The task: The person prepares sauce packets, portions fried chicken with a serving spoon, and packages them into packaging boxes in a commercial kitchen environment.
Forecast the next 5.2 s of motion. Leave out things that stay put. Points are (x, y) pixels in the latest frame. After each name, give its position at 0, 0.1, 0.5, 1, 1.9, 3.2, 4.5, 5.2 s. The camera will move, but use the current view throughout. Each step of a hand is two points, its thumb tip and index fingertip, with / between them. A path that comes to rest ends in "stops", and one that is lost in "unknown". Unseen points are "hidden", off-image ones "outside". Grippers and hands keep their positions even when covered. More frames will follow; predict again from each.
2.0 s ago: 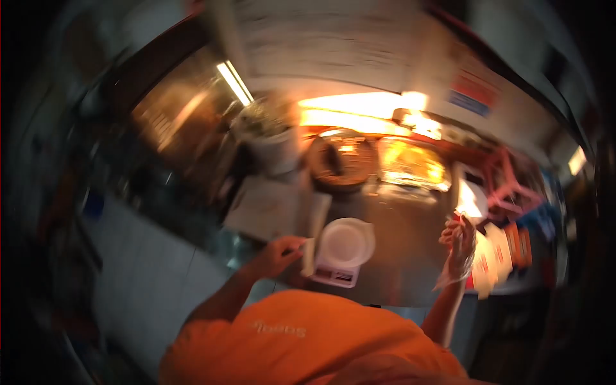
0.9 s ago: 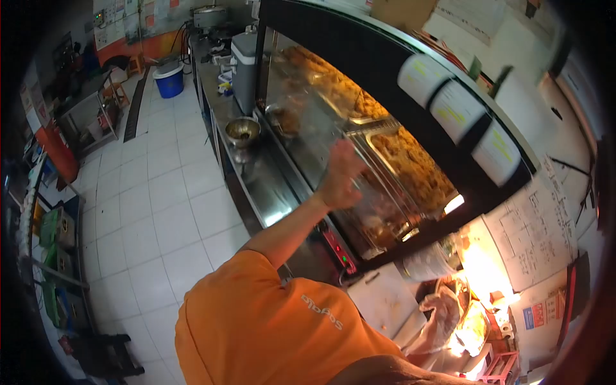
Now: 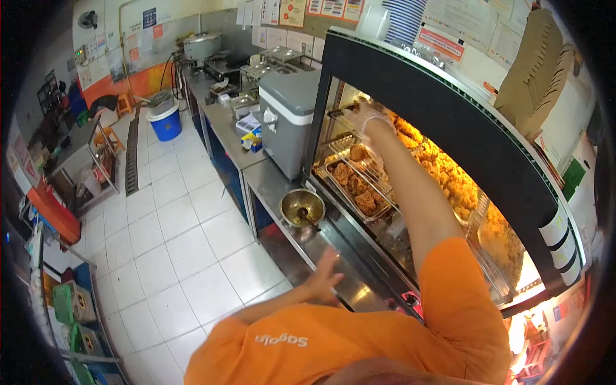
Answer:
large breaded chicken cutlet: hidden hidden hidden hidden hidden (389, 130) (448, 351) (457, 348)
smaller breaded chicken cutlet: hidden hidden hidden hidden hidden (395, 125) (466, 345) (482, 325)
left hand: (339, 275)/(335, 252) (279, 279)/(273, 265) (213, 349)/(211, 354) (246, 316)/(244, 317) (235, 333)/(235, 337) (235, 330)/(233, 332) (279, 310)/(276, 306) (374, 322)/(372, 318)

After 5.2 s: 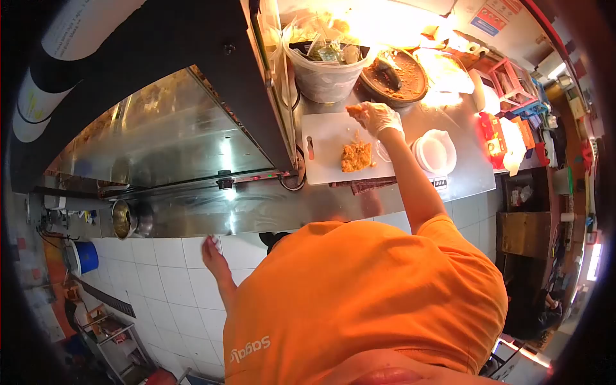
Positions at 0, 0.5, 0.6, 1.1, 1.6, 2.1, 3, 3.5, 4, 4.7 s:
sliding glass door: (178, 130) (173, 139) (174, 130) (156, 135) (156, 135) (156, 135) hidden hidden hidden hidden
smaller breaded chicken cutlet: (357, 111) (350, 136) stops
fried chicken piece: (85, 167) (85, 167) (85, 167) (85, 167) (74, 180) (192, 229) (423, 59) (429, 53) (436, 46) (436, 46)
dark stone pestle: (388, 74) (388, 74) (388, 74) (388, 74) (388, 74) (388, 74) (388, 74) (407, 51) (424, 45) (414, 56)
left hand: (211, 241)/(211, 235) (215, 152)/(162, 155) (220, 153)/(166, 154) (188, 258)/(184, 249) (160, 305)/(159, 303) (126, 223)/(116, 207) unknown
right hand: (362, 117)/(360, 118) (360, 138)/(351, 131) (355, 136)/(342, 127) (91, 227)/(85, 214) (76, 188)/(74, 173) (202, 232)/(199, 214) (396, 66)/(400, 56) (406, 54)/(404, 52) (423, 40)/(426, 37) (412, 55)/(415, 53)

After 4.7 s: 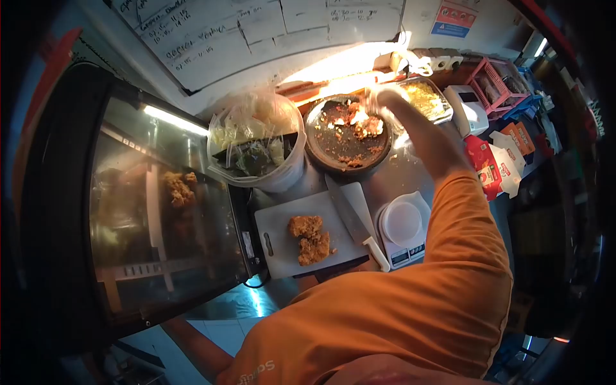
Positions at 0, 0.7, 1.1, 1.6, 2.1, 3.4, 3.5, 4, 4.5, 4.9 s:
fried chicken piece: (366, 123) (366, 123) (363, 113) (351, 122) (364, 128) hidden hidden hidden hidden hidden
dark stone pestle: (371, 101) (343, 139) (348, 153) stops
right hand: (365, 105)/(368, 99) (338, 145)/(341, 134) (335, 116)/(362, 101) (342, 135)/(349, 121) (354, 121)/(349, 121) unknown

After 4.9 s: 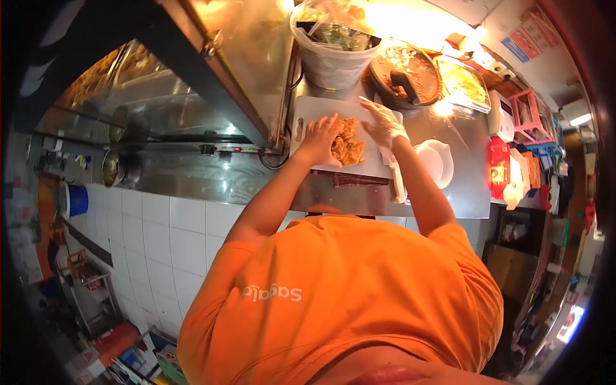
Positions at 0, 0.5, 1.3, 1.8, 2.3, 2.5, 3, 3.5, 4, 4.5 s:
large white-handled knife: (390, 162) (386, 145) (344, 149) (346, 149) (353, 149) (351, 146) (338, 152) (334, 151) (329, 148) (379, 128)
left hand: (340, 161)/(341, 123) (347, 168)/(345, 131) (366, 119)/(366, 101) (366, 114)/(367, 97) (377, 114)/(377, 99) (375, 111)/(375, 95) (358, 110)/(355, 93) (353, 104)/(351, 85) (349, 102)/(350, 89) (308, 141)/(312, 129)
right hand: (362, 131)/(362, 107) (388, 179)/(397, 165) (354, 175)/(362, 172) (357, 172)/(363, 171) (371, 172)/(374, 171) (366, 169)/(371, 169) (351, 177)/(355, 177) (350, 177)/(356, 176) (345, 174)/(348, 173) (361, 150)/(377, 132)

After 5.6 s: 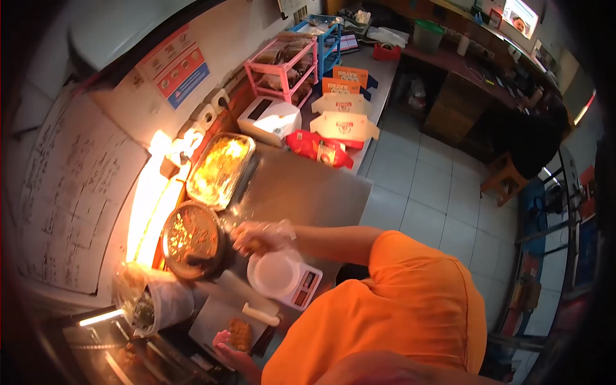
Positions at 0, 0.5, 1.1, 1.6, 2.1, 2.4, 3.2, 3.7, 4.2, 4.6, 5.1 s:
large breaded chicken cutlet: (240, 334) (240, 334) (240, 334) (238, 343) (240, 353) (242, 347) (358, 56) (348, 67) hidden hidden hidden
smaller breaded chicken cutlet: (252, 244) (352, 68) hidden hidden hidden hidden hidden (351, 87) (351, 87) (351, 87) hidden
white paper order slip: hidden hidden hidden hidden hidden hidden (174, 354) (308, 131) (363, 52) (368, 87) hidden
left hand: (217, 344)/(225, 336) (257, 226)/(261, 226) (240, 298)/(240, 294) outside outside unknown
right hand: (241, 242)/(236, 238) (347, 73)/(345, 72) (318, 68)/(312, 65) (236, 352)/(217, 330) (244, 366)/(238, 358) (235, 354)/(234, 350) (356, 48)/(353, 51) (338, 59)/(335, 55) (370, 52)/(369, 53) (375, 85)/(375, 86) (389, 92)/(388, 90)

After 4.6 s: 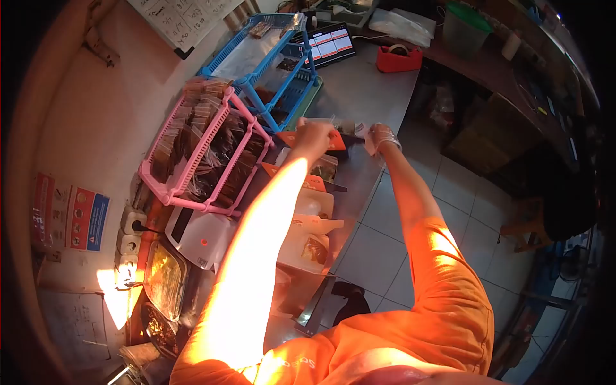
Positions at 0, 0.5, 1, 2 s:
orange takeaway box: (327, 140) (310, 152) stops
left hand: (327, 138)/(332, 136) (266, 269)/(247, 243) unknown
right hand: (370, 133)/(372, 132) (387, 170)/(386, 159) outside/(164, 373) outside

